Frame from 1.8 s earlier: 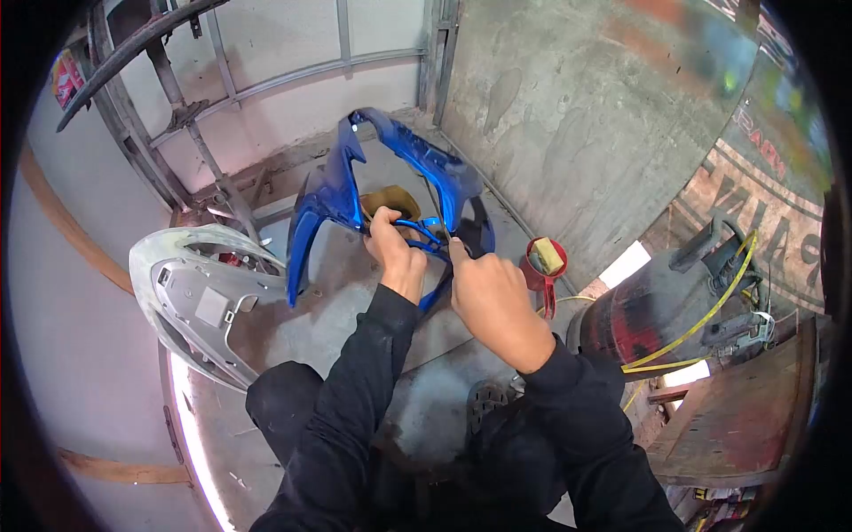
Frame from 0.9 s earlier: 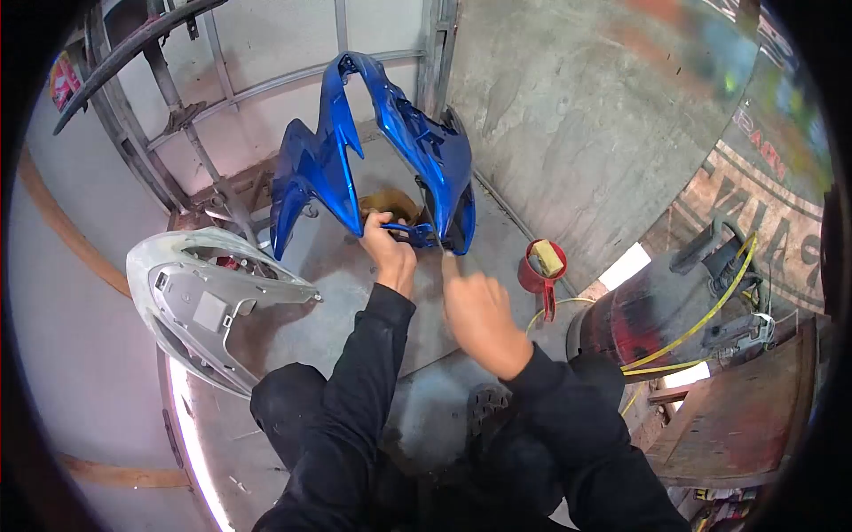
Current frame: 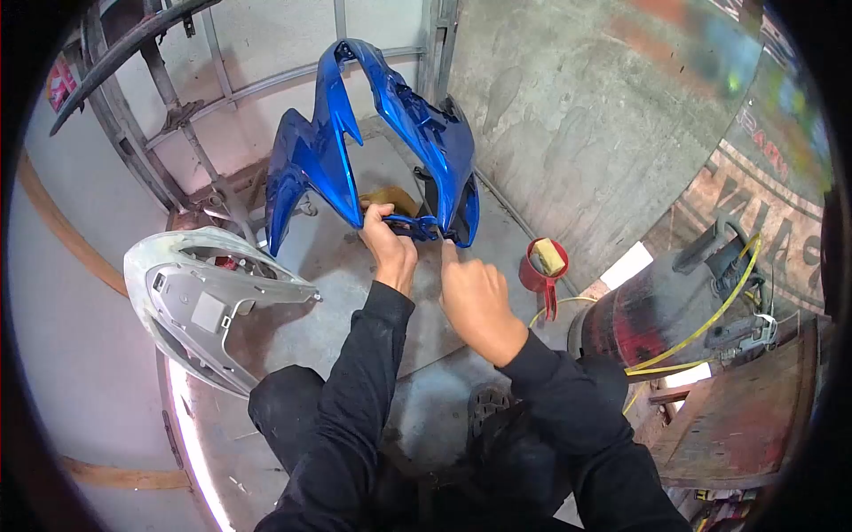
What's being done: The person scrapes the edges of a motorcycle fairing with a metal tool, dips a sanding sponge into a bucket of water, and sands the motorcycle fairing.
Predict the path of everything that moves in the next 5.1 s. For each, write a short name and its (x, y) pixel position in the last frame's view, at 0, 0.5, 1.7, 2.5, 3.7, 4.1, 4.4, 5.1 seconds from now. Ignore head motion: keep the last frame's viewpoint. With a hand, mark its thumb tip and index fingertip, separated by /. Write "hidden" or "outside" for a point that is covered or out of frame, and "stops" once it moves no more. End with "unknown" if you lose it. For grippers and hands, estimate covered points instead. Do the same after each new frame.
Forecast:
blue motorcycle fairing: (381, 152) (375, 163) (389, 232) (385, 251) (375, 261) (374, 259) (370, 258) (381, 254)
thin metal blade: (443, 235) (454, 259) (400, 213) (438, 280) (390, 278) (374, 266) (368, 263) (373, 267)
left hand: (389, 209)/(378, 213) (376, 202)/(367, 207) (368, 202)/(384, 200) (338, 215)/(367, 221) (345, 230)/(353, 243) (348, 231)/(356, 250) (348, 234)/(356, 251) (355, 229)/(353, 247)
right hand: (450, 282)/(458, 245) (507, 300)/(493, 281) (462, 258)/(449, 238) (478, 293)/(461, 281) (419, 310)/(417, 300) (395, 293)/(400, 293) (389, 281)/(392, 277) (391, 282)/(393, 278)

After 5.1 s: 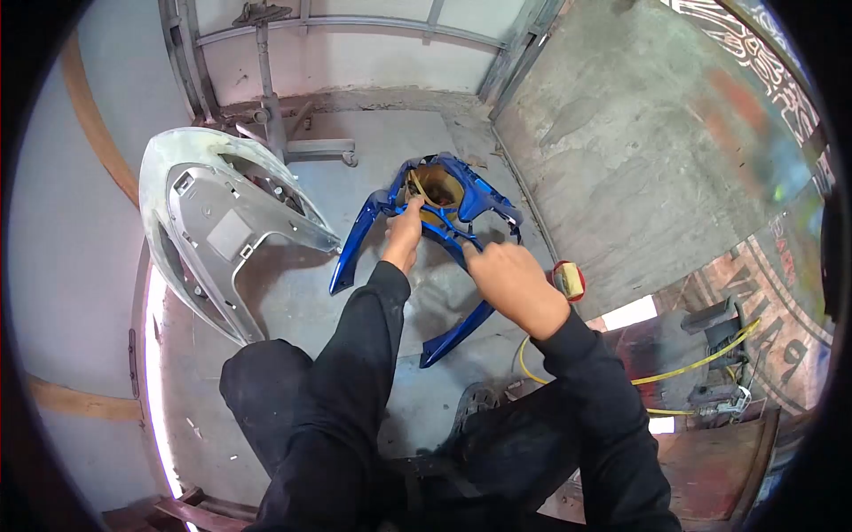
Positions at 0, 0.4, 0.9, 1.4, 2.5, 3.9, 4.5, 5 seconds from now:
blue motorcycle fairing: (434, 229) (436, 229) (440, 227) (439, 227) (444, 227) (450, 228) stops
left hand: (421, 196)/(403, 212) (425, 199)/(405, 216) (423, 199)/(406, 217) (425, 200)/(407, 218) (429, 196)/(429, 211) (438, 201)/(434, 211) stops
right hand: (476, 263)/(477, 259) (470, 253)/(467, 241) (474, 259)/(468, 236) (474, 263)/(472, 245) (500, 265)/(490, 242) (478, 259)/(477, 251) stops

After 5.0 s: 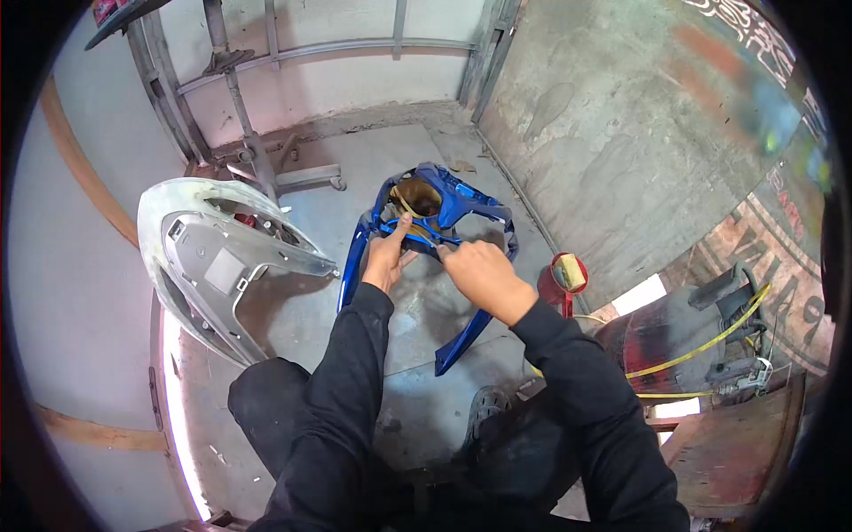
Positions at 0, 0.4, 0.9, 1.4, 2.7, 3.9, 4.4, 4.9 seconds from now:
thin metal blade: (431, 243) (438, 245) (438, 244) (431, 245) (442, 246) (451, 243) (456, 247) (448, 248)
left hand: (408, 214)/(411, 227) (409, 212)/(411, 227) (404, 214)/(404, 226) (396, 219)/(398, 224) (416, 223)/(415, 222) (410, 221)/(413, 232) (416, 222)/(423, 228) (426, 223)/(425, 227)
right hand: (454, 265)/(454, 258) (462, 272)/(464, 267) (467, 267)/(465, 262) (461, 264)/(443, 249) (470, 267)/(466, 259) (473, 264)/(475, 265) (483, 270)/(486, 270) (475, 270)/(476, 265)

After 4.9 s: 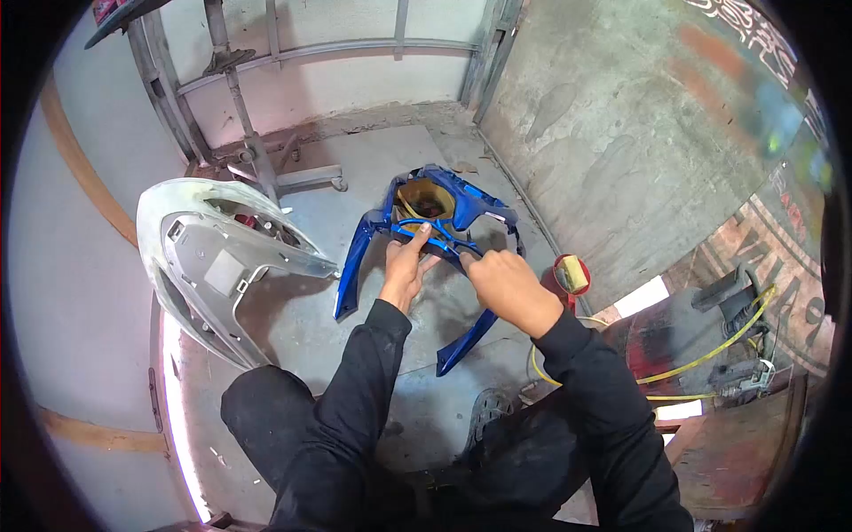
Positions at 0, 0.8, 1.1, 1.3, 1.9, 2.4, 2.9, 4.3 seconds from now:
thin metal blade: (451, 250) (451, 247) (453, 255) (449, 252) (450, 250) (452, 250) (455, 250) (485, 263)
left hand: (428, 225)/(428, 228) (418, 223)/(420, 228) (416, 224)/(416, 230) (417, 226)/(414, 232) (419, 224)/(420, 231) (420, 221)/(420, 227) (409, 219)/(413, 226) (398, 225)/(396, 227)
right hand: (478, 272)/(480, 267) (480, 276)/(479, 266) (480, 285)/(482, 278) (471, 280)/(473, 273) (475, 276)/(476, 269) (473, 268)/(472, 259) (485, 273)/(476, 257) (526, 264)/(515, 254)

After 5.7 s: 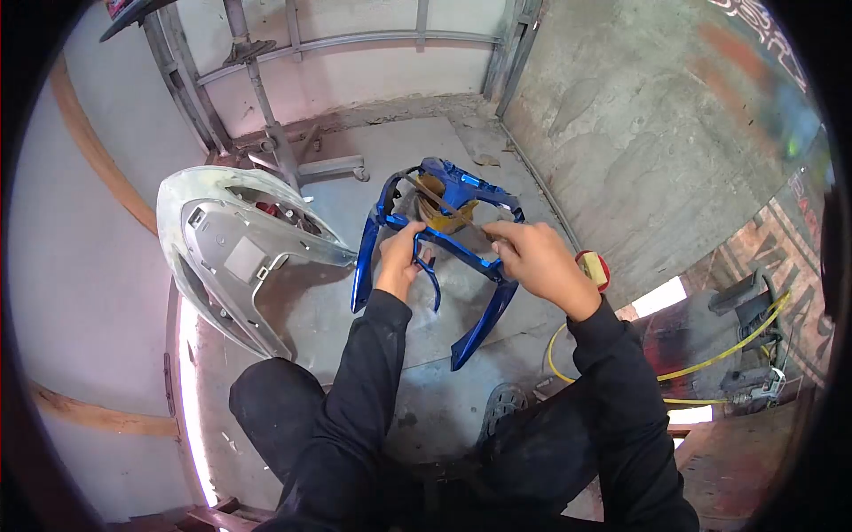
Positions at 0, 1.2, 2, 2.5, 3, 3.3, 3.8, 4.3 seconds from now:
thin metal blade: (450, 207) (510, 199) (555, 244) stops
curved blue plastic strip: (431, 278) (497, 240) (551, 246) (544, 250) (536, 255) stops
left hand: (421, 224)/(418, 229) (510, 208)/(511, 206) (572, 251)/(564, 247) (546, 239)/(543, 220) (444, 250)/(468, 235) (426, 237)/(427, 227) (454, 253)/(452, 241) (450, 247)/(457, 227)
right hand: (499, 244)/(489, 227) (524, 241)/(529, 246) (570, 240)/(574, 242) (538, 224)/(534, 221) (496, 283)/(496, 253) (496, 266)/(490, 255) (520, 245)/(513, 235) (501, 241)/(497, 231)

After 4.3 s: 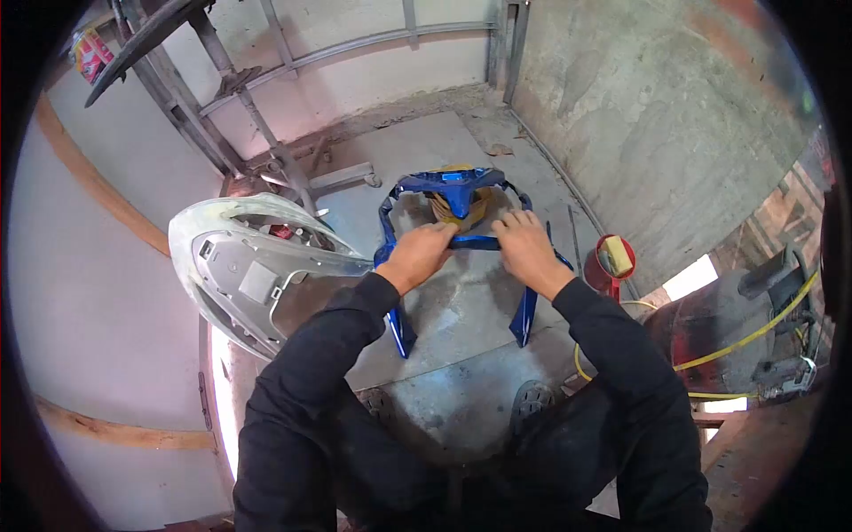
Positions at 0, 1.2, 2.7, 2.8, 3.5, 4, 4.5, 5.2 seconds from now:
red water dipper with yellow sponge: (610, 262) (610, 262) (613, 259) (614, 258) (601, 270) (604, 270) (612, 281) (612, 281)
grey sanding pad: hidden hidden hidden hidden hidden hidden (592, 249) (544, 252)
left hand: (452, 252)/(457, 230) (567, 270)/(573, 252) (585, 280)/(590, 262) (584, 280)/(587, 262) (581, 287)/(586, 267) (575, 280)/(582, 259) (510, 253)/(504, 240) (481, 284)/(476, 271)
right hand: (505, 240)/(499, 230) (577, 253)/(575, 245) (593, 262)/(593, 260) (595, 260)/(594, 258) (584, 273)/(584, 266) (583, 277)/(583, 274) (594, 242)/(590, 237) (549, 244)/(541, 233)

